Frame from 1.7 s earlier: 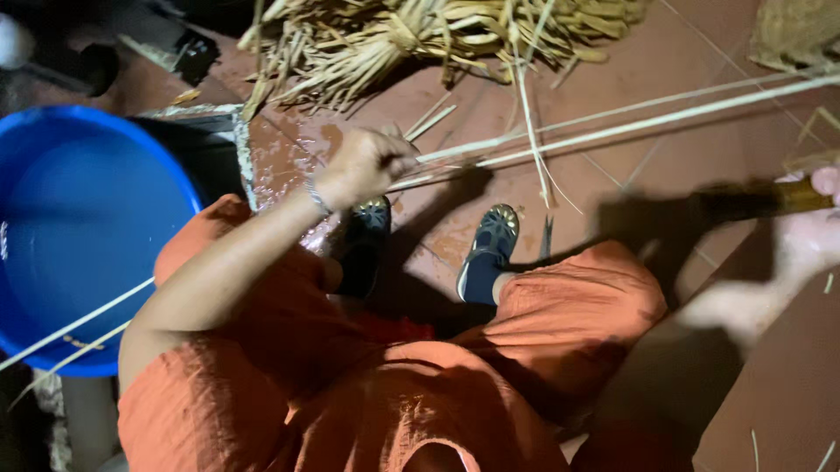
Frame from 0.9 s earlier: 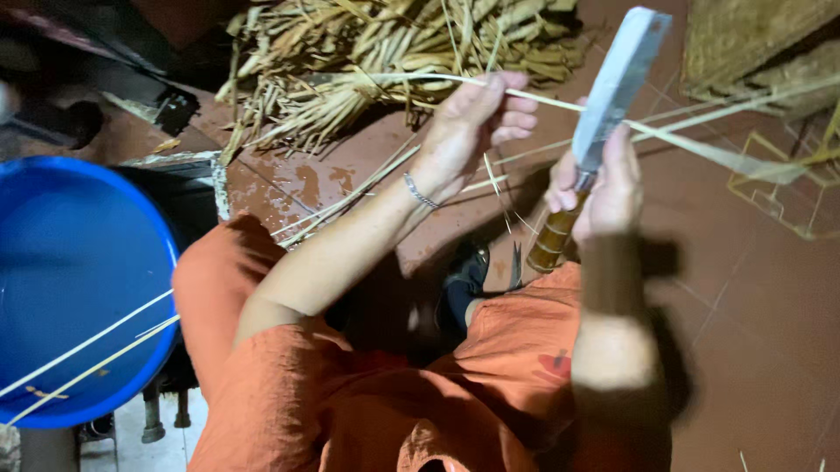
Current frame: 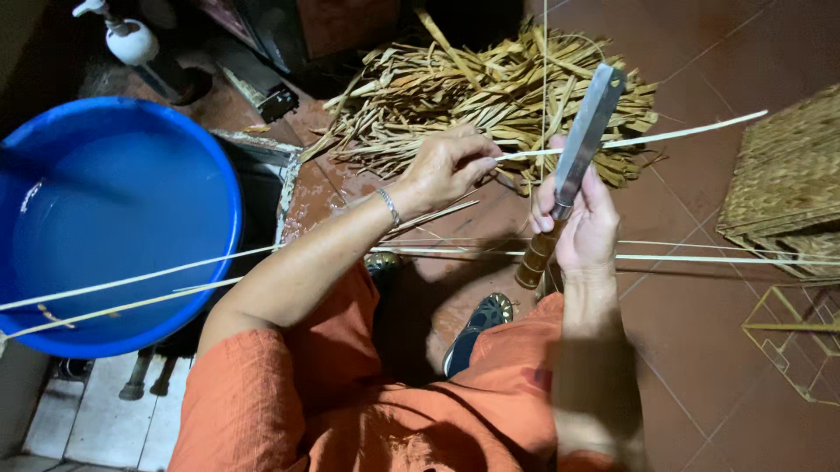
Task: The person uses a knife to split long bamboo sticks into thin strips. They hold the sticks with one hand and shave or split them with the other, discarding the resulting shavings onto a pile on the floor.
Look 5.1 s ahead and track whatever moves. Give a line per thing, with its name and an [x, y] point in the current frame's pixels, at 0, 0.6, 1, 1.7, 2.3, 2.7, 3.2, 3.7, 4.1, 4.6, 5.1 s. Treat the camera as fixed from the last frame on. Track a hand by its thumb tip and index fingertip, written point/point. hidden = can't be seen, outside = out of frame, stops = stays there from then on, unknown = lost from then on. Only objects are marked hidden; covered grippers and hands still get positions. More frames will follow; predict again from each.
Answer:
knife with wooden handle: [570, 181] [507, 207] [508, 209] [504, 204] [505, 199] [517, 198] [512, 202] [545, 195] [538, 198] stops
thin bamboo strip: [538, 153] [518, 163] [521, 168] [515, 169] [488, 185] [487, 177] [485, 188] [484, 190] [482, 186] [472, 195] [475, 193]
left hand: [495, 162]/[496, 151] [488, 175]/[484, 171] [490, 187]/[483, 185] [483, 194]/[482, 196] [475, 198]/[474, 200] [468, 187]/[472, 183] [472, 196]/[477, 195] [452, 201]/[457, 202] [437, 199]/[438, 198] [438, 208]/[434, 205] [451, 208]/[448, 204]
right hand: [593, 167]/[555, 144] [504, 200]/[502, 169] [504, 199]/[513, 173] [500, 197]/[506, 173] [507, 184]/[512, 159] [512, 189]/[525, 160] [510, 195]/[520, 168] [542, 187]/[550, 164] [539, 190]/[548, 167] [536, 189]/[547, 167] [526, 183]/[541, 164]

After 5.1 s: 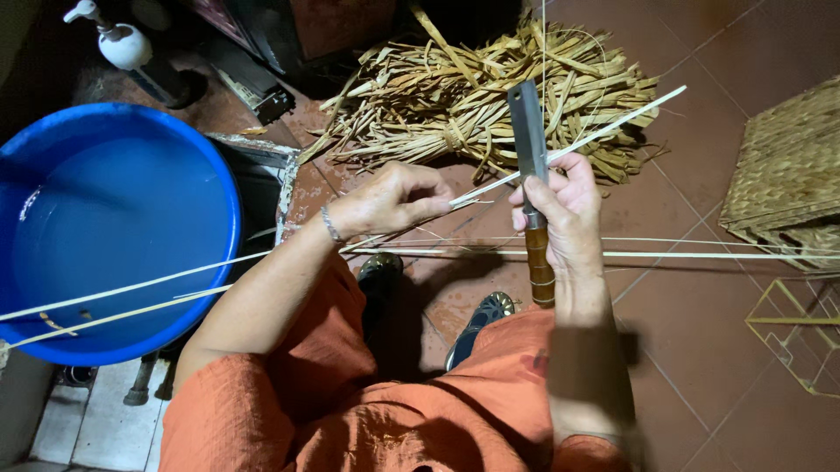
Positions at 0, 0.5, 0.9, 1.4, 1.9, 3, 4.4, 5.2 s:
knife with wooden handle: [534, 194] [519, 204] [525, 206] [564, 196] [633, 202] [562, 195] [546, 200] [553, 209]
thin bamboo strip: [475, 193] [473, 199] [475, 203] [461, 211] [442, 190] [492, 176] [516, 169] [503, 155]
left hand: [451, 208]/[448, 204] [464, 206]/[461, 199] [464, 215]/[455, 208] [450, 220]/[444, 215] [431, 195]/[431, 197] [478, 176]/[471, 179] [457, 111]/[454, 101] [489, 163]/[487, 158]
right hand: [527, 181]/[542, 162] [514, 195]/[523, 178] [524, 194]/[533, 177] [557, 184]/[571, 169] [636, 182]/[638, 169] [572, 180]/[567, 153] [508, 197]/[510, 199] [578, 168]/[545, 142]

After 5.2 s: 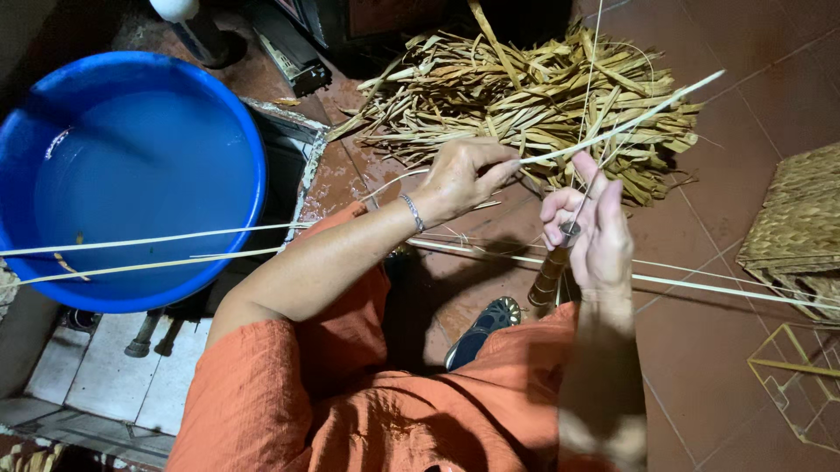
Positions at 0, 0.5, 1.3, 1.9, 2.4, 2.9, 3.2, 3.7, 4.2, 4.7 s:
knife with wooden handle: [574, 220] [575, 218] [541, 222] [547, 221] [541, 224] [550, 223] [570, 222] [614, 226] [549, 228] [573, 223]
thin bamboo strip: [532, 160] [537, 170] [557, 185] [518, 205] [514, 203] [511, 209] [502, 212] [480, 211] [503, 203] [489, 211]
left hand: [516, 166]/[515, 161] [506, 176]/[521, 153] [526, 196]/[521, 197] [513, 211]/[510, 214] [511, 208]/[505, 207] [508, 216]/[502, 219] [498, 218]/[494, 221] [473, 216]/[470, 219] [500, 207]/[504, 202] [487, 216]/[490, 212]
right hand: [606, 183]/[576, 153] [593, 197]/[575, 165] [541, 207]/[548, 185] [553, 204]/[563, 190] [540, 206]/[551, 191] [552, 208]/[560, 195] [577, 205]/[585, 194] [629, 210]/[636, 199] [555, 210]/[562, 193] [584, 206]/[590, 197]

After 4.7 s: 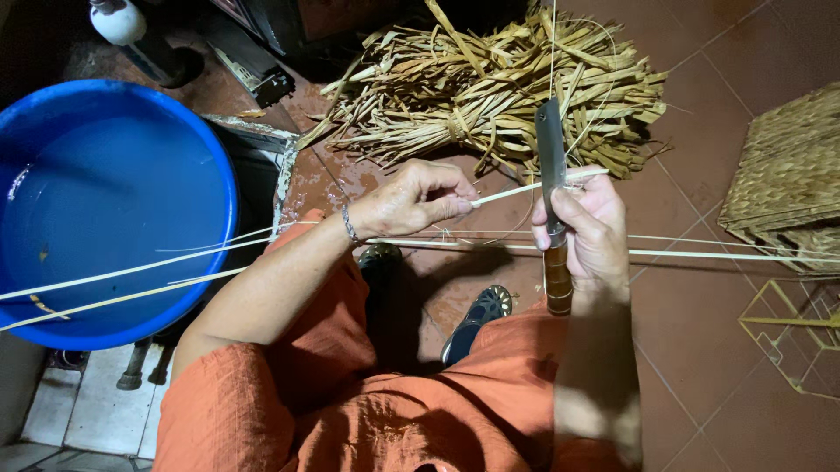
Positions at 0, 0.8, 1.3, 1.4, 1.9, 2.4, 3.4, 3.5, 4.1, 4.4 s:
knife with wooden handle: [554, 206] [555, 210] [578, 202] [574, 202] [514, 218] [533, 214] [509, 221] [525, 218] [591, 206] [605, 216]
thin bamboo strip: [470, 203] [483, 172] [479, 182] [479, 185] [486, 196] [486, 199] [483, 199] [477, 202] [465, 206] [465, 186]
left hand: [468, 208]/[470, 204] [480, 179]/[485, 172] [470, 186]/[475, 179] [469, 187]/[473, 181] [488, 200]/[493, 189] [478, 206]/[476, 201] [482, 203]/[484, 194] [476, 206]/[474, 200] [460, 211]/[456, 207] [461, 190]/[460, 189]
right hand: [562, 188]/[568, 179] [557, 197]/[551, 163] [582, 186]/[585, 169] [579, 187]/[581, 169] [513, 206]/[520, 180] [535, 197]/[544, 178] [510, 203]/[516, 187] [522, 200]/[527, 187] [604, 189]/[606, 179] [613, 191]/[610, 177]

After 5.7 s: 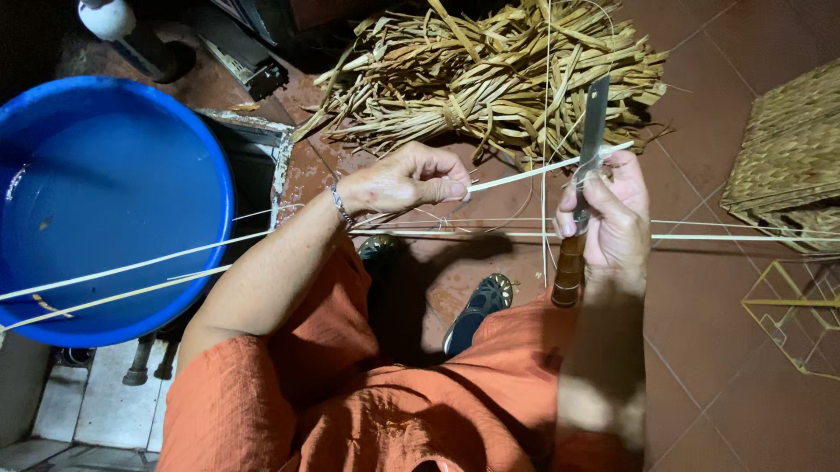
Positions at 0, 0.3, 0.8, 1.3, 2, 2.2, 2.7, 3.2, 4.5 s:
knife with wooden handle: [583, 193] [643, 198] [614, 200] [644, 187] [616, 229] [557, 231] [552, 217] [572, 213] [559, 207]
thin bamboo strip: [467, 189] [454, 181] [491, 150] [529, 139] [566, 151] [579, 178] [532, 190] [538, 185] [594, 172]
left hand: [462, 191]/[466, 195] [451, 184]/[452, 184] [481, 164]/[476, 153] [536, 182]/[527, 149] [544, 171]/[556, 170] [534, 197]/[547, 192] [514, 196]/[513, 197] [477, 194]/[475, 196] [461, 189]/[459, 189]
right hand: [593, 176]/[600, 157] [659, 158]/[657, 148] [632, 168]/[626, 140] [673, 168]/[670, 137] [623, 218]/[620, 172] [559, 219]/[559, 181] [550, 198]/[551, 186] [578, 194]/[586, 183] [564, 187]/[574, 178]

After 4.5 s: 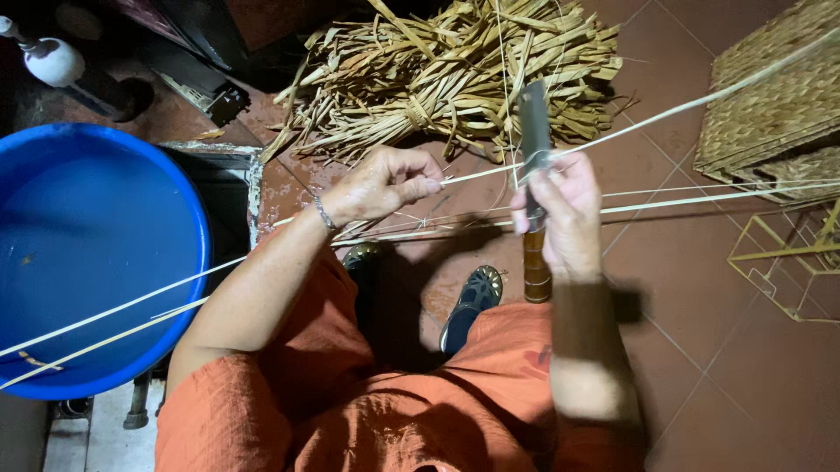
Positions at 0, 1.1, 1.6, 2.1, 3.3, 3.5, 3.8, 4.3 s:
knife with wooden handle: [535, 193] [539, 195] [577, 194] [613, 202] [638, 191] [657, 197] [533, 216] [512, 216]
thin bamboo strip: [564, 153] [573, 159] [535, 166] [507, 166] [565, 152] [558, 156] [552, 159] [551, 166]
left hand: [438, 188]/[436, 188] [423, 198]/[429, 184] [414, 187]/[412, 184] [390, 174]/[391, 173] [432, 183]/[429, 170] [424, 183]/[425, 177] [464, 185]/[464, 185] [475, 197]/[481, 195]
right hand: [537, 173]/[546, 162] [541, 176]/[555, 164] [582, 174]/[591, 164] [625, 179]/[631, 167] [656, 166]/[649, 158] [676, 174]/[673, 154] [540, 198]/[529, 162] [513, 198]/[513, 180]

